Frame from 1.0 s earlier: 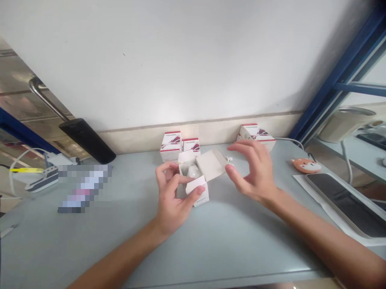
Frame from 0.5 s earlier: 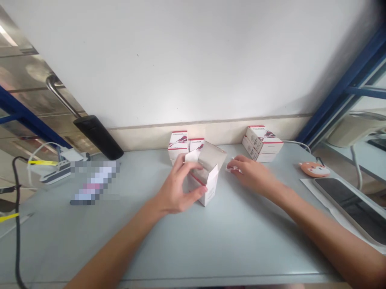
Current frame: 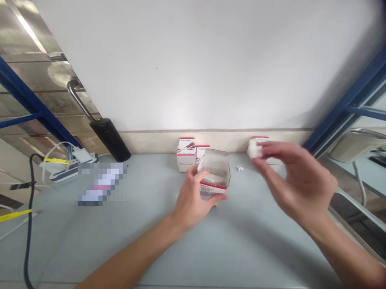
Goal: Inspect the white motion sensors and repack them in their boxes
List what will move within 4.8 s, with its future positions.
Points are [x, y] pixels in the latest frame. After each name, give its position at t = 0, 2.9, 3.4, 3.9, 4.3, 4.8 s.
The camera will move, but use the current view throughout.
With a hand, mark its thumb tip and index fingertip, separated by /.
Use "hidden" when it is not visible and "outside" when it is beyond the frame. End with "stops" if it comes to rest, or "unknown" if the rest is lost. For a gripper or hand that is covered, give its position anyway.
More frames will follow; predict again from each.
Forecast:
white and red sensor box: [213, 177] [223, 181] [222, 180] [225, 182] [221, 185] [224, 185]
white mounting bracket plate: [254, 149] hidden hidden hidden [219, 182] [221, 184]
small white bracket joint: [239, 169] [235, 177] [235, 174] [236, 182] [233, 174] [238, 178]
right hand: [251, 162]/[255, 154] [242, 185]/[234, 176] [243, 184]/[238, 180] [246, 191]/[241, 187] [239, 187]/[234, 177] [245, 185]/[239, 183]

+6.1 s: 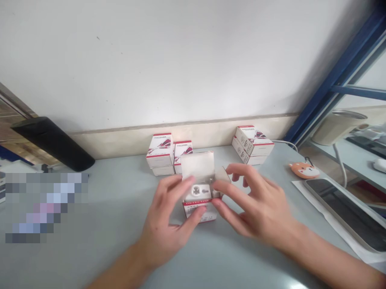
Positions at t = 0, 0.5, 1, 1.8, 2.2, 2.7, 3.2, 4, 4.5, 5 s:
white and red sensor box: [199, 197] [199, 199] [199, 201] [206, 205] [196, 193] [203, 166] [183, 150] [184, 147] stops
white and red sensor box: [254, 140] [254, 140] [254, 140] [254, 140] [254, 140] [254, 140] [254, 140] [248, 138] [244, 133] [193, 184]
left hand: [195, 203]/[191, 182] [197, 206]/[200, 192] [198, 208]/[200, 191] [203, 215]/[200, 198] [188, 197]/[181, 187] [160, 167]/[149, 158] [158, 164]/[155, 151] [162, 166]/[160, 156] [162, 166]/[160, 158] [186, 197]/[164, 162]
right hand: [218, 198]/[217, 189] [221, 201]/[216, 182] [219, 204]/[218, 192] [227, 208]/[218, 210] [208, 214]/[202, 185] [215, 185]/[217, 170] [184, 172]/[173, 171] [238, 138]/[241, 126] [241, 143]/[248, 128] [202, 197]/[193, 171]

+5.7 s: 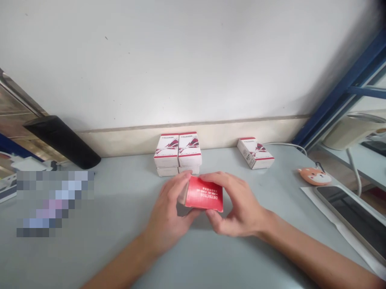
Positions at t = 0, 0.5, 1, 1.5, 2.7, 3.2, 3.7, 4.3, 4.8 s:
white and red sensor box: [204, 196] [207, 221] [198, 213] [190, 199] [208, 207] [212, 201] [198, 186] stops
white motion sensor with antenna: hidden hidden [198, 210] [195, 194] [255, 157] [244, 167] [226, 181] [226, 197] [220, 194]
clear plastic bag: hidden hidden [198, 207] [196, 191] [250, 155] [244, 159] [235, 164] [229, 154] [221, 156]
left hand: [198, 203]/[191, 177] [200, 212]/[213, 223] [201, 213]/[190, 211] [189, 197]/[185, 205] [206, 206]/[195, 161] [212, 190]/[224, 169] [212, 183]/[227, 182] [213, 186]/[238, 189] [207, 182]/[232, 192]
right hand: [209, 209]/[202, 182] [203, 186]/[198, 185] [217, 224]/[208, 216] [211, 189]/[205, 182] [267, 136]/[264, 145] unknown

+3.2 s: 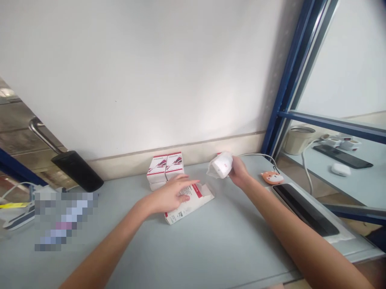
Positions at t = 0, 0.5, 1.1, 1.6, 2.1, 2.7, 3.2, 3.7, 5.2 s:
white and red sensor box: [188, 203] [174, 190] stops
white motion sensor with antenna: [211, 175] [194, 186] [198, 198] [193, 197] [199, 202] [194, 198] [197, 211] [195, 212] [203, 224]
clear plastic bag: [214, 170] [204, 174] [208, 167] [198, 170] stops
left hand: [189, 195]/[198, 179] [186, 188]/[198, 188] [189, 191]/[206, 192] [185, 189]/[202, 194] [189, 192]/[209, 198] [188, 193]/[206, 203] [189, 205]/[207, 200] [188, 206]/[207, 203] [193, 212]/[210, 212]

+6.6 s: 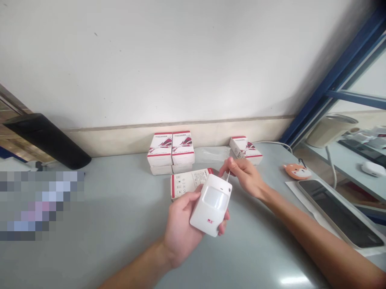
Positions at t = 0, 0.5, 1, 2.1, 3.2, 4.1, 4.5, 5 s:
white motion sensor with antenna: [211, 205] [209, 201] [207, 199] [201, 195] [210, 199] [200, 177] [207, 169] [203, 166]
clear plastic bag: [213, 155] [213, 155] [213, 155] [218, 158] [221, 159] [205, 152] [212, 146] [203, 152]
left hand: [202, 190]/[220, 193] [199, 189]/[221, 188] [195, 186]/[217, 180] [193, 183]/[214, 181] [200, 182]/[210, 167] [189, 168]/[198, 168] [194, 171]/[195, 163] [194, 176]/[196, 162]
right hand: [227, 159]/[221, 180] [224, 163]/[217, 181] [224, 162]/[218, 166] [240, 154]/[232, 158] [242, 158]/[235, 163] [215, 171]/[211, 177] [213, 174]/[216, 170] [207, 182]/[208, 170]

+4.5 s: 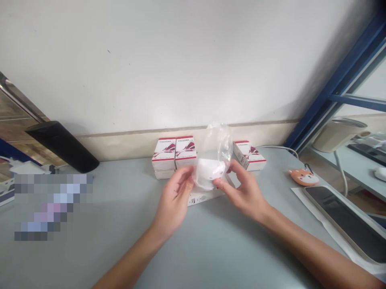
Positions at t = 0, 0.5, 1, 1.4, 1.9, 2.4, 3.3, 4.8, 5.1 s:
white motion sensor with antenna: [209, 173] [205, 170] [204, 169] [207, 174] [183, 166] [187, 171] [190, 174] [210, 175] [207, 180]
clear plastic bag: [213, 151] [205, 157] [205, 165] [207, 172] [188, 167] [190, 171] [194, 174] [209, 176] [208, 181]
left hand: [197, 176]/[197, 168] [196, 180]/[198, 167] [201, 184]/[195, 163] [207, 188]/[203, 174] [191, 170]/[191, 162] [192, 174]/[192, 155] [188, 170]/[191, 156] [202, 187]/[197, 170] [202, 188]/[195, 170]
right hand: [215, 179]/[218, 175] [210, 186]/[211, 175] [210, 192]/[211, 183] [211, 194]/[210, 183] [219, 179]/[221, 184] [215, 174]/[216, 176] [220, 166]/[215, 158] [229, 161]/[233, 165] [231, 162]/[232, 166]

